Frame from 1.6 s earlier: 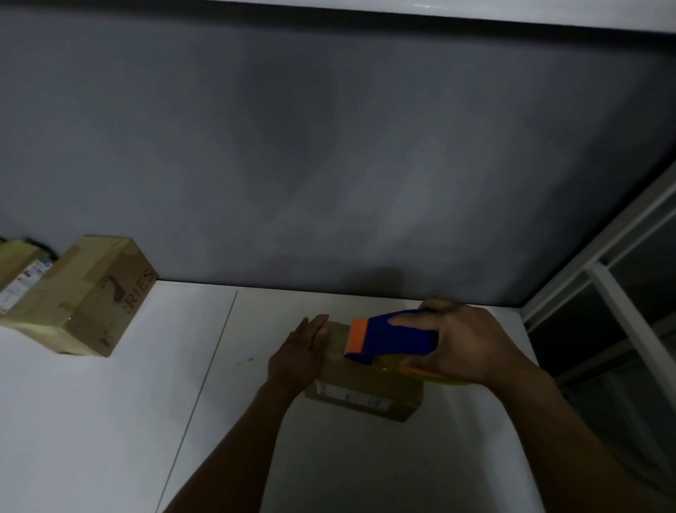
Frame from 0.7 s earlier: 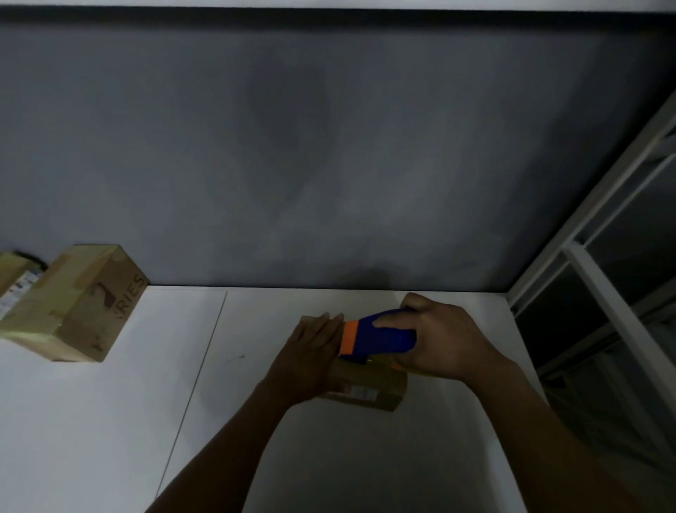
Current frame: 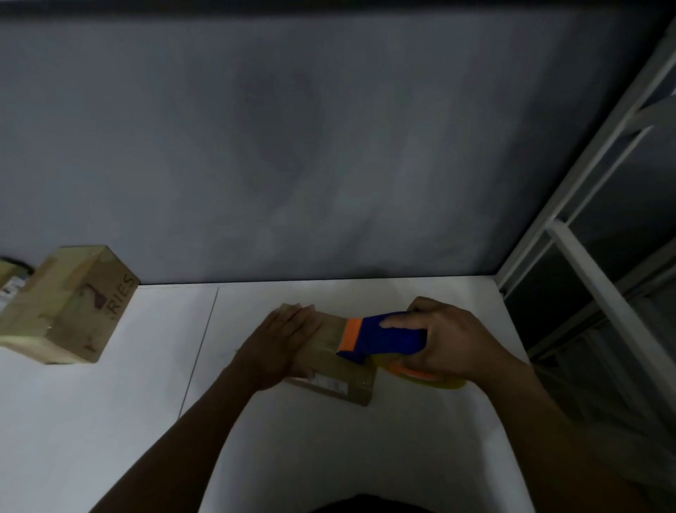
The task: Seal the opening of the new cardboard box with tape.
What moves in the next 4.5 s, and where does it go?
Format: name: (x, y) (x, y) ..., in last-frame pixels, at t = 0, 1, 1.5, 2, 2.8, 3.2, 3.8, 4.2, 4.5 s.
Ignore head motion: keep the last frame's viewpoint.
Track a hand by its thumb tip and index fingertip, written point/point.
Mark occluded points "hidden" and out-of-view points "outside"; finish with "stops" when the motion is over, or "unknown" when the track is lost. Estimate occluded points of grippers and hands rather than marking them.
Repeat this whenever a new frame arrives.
small cardboard box with white label: (325, 356) (311, 348) (294, 344) (275, 328) (275, 328) (273, 327) (268, 334) (271, 335) (272, 345)
blue and orange tape dispenser: (396, 344) (412, 358) (398, 370) (382, 366) (369, 374) (354, 364) (396, 332) (420, 344) (419, 352)
left hand: (318, 370)/(314, 319) (325, 331)/(325, 315) (321, 330)/(317, 308) (324, 334)/(326, 311) (325, 339)/(329, 310) (325, 336)/(329, 310) (327, 330)/(323, 302) (320, 328)/(323, 310) (318, 336)/(316, 316)
right hand: (395, 359)/(378, 314) (401, 378)/(393, 326) (389, 398)/(387, 356) (379, 391)/(377, 343) (360, 390)/(363, 352) (345, 375)/(351, 336) (377, 346)/(400, 312) (383, 376)/(385, 334) (370, 360)/(378, 345)

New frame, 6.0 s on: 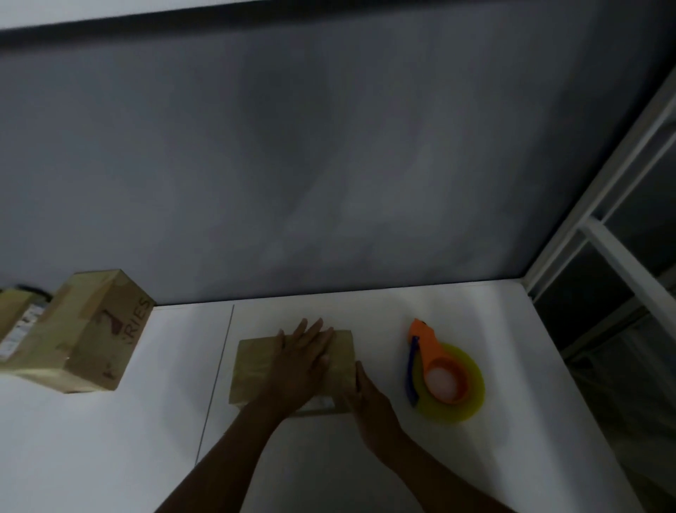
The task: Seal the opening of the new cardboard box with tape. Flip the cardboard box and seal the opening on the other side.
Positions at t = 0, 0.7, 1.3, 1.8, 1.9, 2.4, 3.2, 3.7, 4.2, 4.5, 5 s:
small cardboard box with white label: (294, 371) (335, 352) (341, 335) (328, 340) stops
blue and orange tape dispenser: (444, 374) (444, 374) (446, 371) (415, 341) (412, 335) (392, 342) (399, 346) (391, 347) (396, 365) (374, 379) (371, 381)
left hand: (329, 353)/(330, 324) (343, 392)/(334, 341) (355, 370)/(330, 323) (379, 331)/(350, 291) (380, 323)/(371, 301) (369, 333)/(366, 316) (334, 311)/(336, 298) (327, 310)/(325, 298) (302, 332)/(289, 316) (292, 354)/(280, 337) (296, 364)/(284, 348)
right hand: (342, 381)/(353, 357) (347, 359)/(353, 334) (410, 388)/(436, 353) (450, 330)/(435, 329) (457, 321)/(434, 319) (392, 367)/(395, 288) (396, 372)/(408, 305) (399, 380)/(395, 303) (401, 393)/(390, 325) (384, 402)/(364, 343) (373, 395)/(359, 342)

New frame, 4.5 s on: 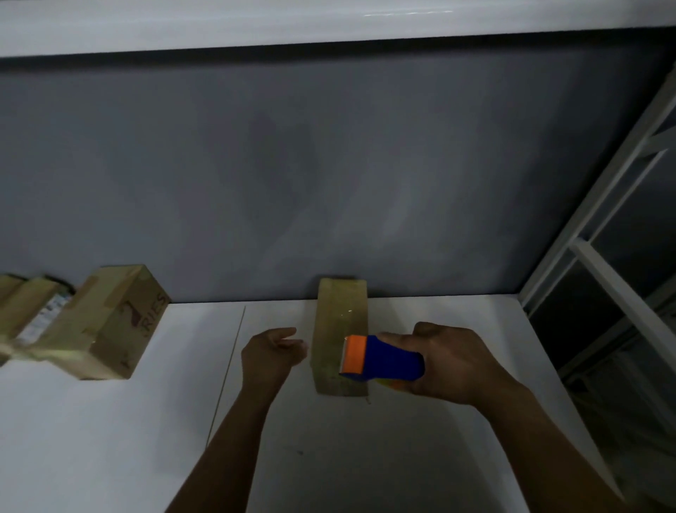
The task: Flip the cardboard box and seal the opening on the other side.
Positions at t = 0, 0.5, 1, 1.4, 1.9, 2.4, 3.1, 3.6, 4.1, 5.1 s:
blue and orange tape dispenser: (386, 360) (380, 364) (374, 365) (373, 366) (365, 366) (420, 369) (400, 378) (415, 380) (433, 353) (434, 373)
left hand: (307, 344)/(296, 329) (308, 356)/(296, 342) (299, 359)/(287, 349) (311, 362)/(312, 348) (320, 335)/(309, 313) (322, 337)/(312, 312) (359, 348)/(330, 315) (366, 354)/(337, 310) (358, 343)/(340, 316) (344, 353)/(336, 326)
right hand: (392, 386)/(375, 333) (381, 381)/(369, 334) (379, 386)/(368, 335) (377, 388)/(367, 335) (368, 390)/(359, 336) (416, 387)/(406, 335) (401, 409)/(390, 363) (419, 418)/(407, 371) (424, 398)/(432, 353) (366, 376)/(361, 380)

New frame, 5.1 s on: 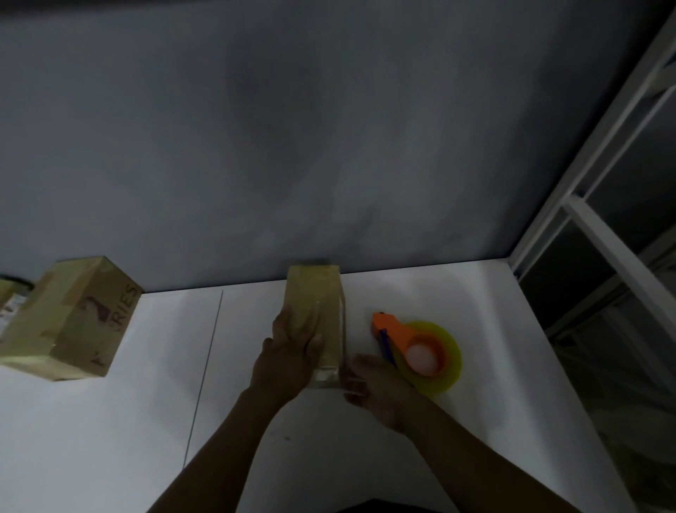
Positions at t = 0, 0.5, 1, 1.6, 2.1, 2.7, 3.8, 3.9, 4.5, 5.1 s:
small cardboard box with white label: (314, 324) (309, 325) (311, 326) (303, 327) (303, 324) (303, 322) (307, 319) (296, 318) (290, 345) (313, 334)
left hand: (322, 338)/(313, 309) (320, 341)/(309, 311) (325, 333)/(323, 302) (300, 364)/(291, 341) (301, 368)/(294, 341) (307, 367)/(294, 340) (293, 360)/(289, 329) (280, 328)/(275, 332) (308, 348)/(280, 314) (327, 346)/(317, 311)
right hand: (347, 360)/(342, 364) (341, 367)/(342, 369) (345, 402)/(345, 351) (337, 349)/(334, 329) (342, 353)/(337, 330) (336, 362)/(338, 339) (348, 344)/(349, 332) (339, 362)/(339, 344) (339, 337)/(338, 311) (391, 367)/(394, 338)

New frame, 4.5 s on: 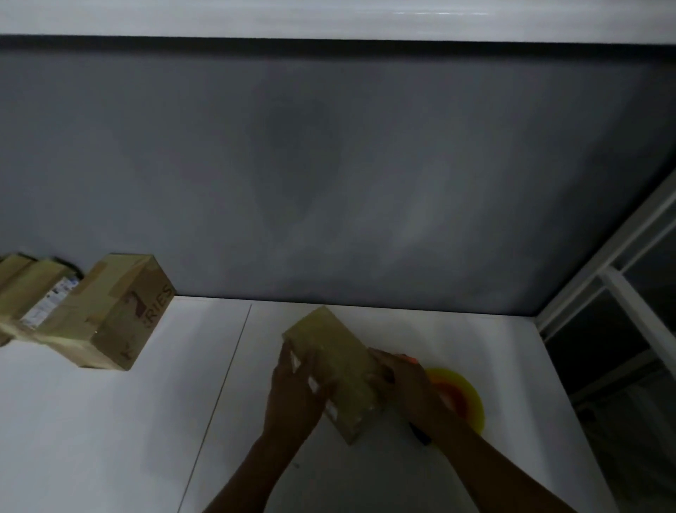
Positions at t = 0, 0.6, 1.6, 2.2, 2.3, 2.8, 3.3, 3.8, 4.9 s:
small cardboard box with white label: (335, 370) (364, 367) (391, 398) stops
blue and orange tape dispenser: (448, 400) (445, 400) (422, 364) (421, 355) (422, 354) (421, 355) (424, 356) (443, 370) (404, 397)
left hand: (340, 376)/(313, 337) (358, 377)/(347, 341) (389, 342)/(386, 324) (373, 300)/(382, 304) (375, 313)/(375, 307) (366, 312)/(369, 317) (346, 309)/(347, 317) (321, 342)/(322, 353) (300, 392)/(301, 399)
right hand: (367, 370)/(368, 344) (413, 410)/(419, 381) (432, 359)/(423, 328) (411, 391)/(418, 334) (412, 389)/(419, 334) (413, 394)/(419, 335) (419, 389)/(418, 322) (434, 399)/(432, 337) (408, 415)/(394, 364)

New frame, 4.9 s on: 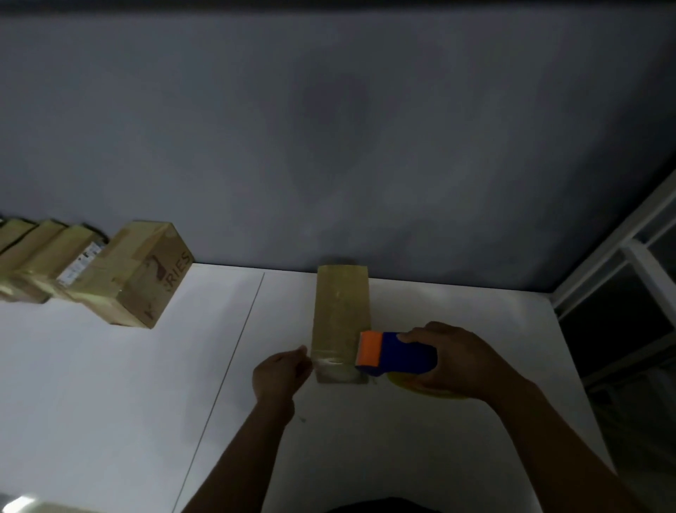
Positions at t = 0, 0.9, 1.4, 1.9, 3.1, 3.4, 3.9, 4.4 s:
small cardboard box with white label: (341, 323) (318, 325) (336, 319) (357, 318) (365, 315) (365, 313) stops
blue and orange tape dispenser: (402, 358) (376, 368) (386, 370) (404, 377) (456, 355) (458, 365) stops
left hand: (306, 352)/(306, 358) (329, 333)/(312, 303) (331, 333)/(319, 301) (354, 346)/(322, 299) (323, 387)/(339, 339) (319, 386)/(338, 338) (326, 383)/(342, 336) (349, 366)/(354, 322)
right hand: (408, 376)/(397, 329) (376, 387)/(369, 332) (392, 397)/(383, 340) (403, 394)/(395, 347) (423, 389)/(424, 342) (399, 370)/(397, 350) (380, 356)/(374, 360) (387, 358)/(386, 359)

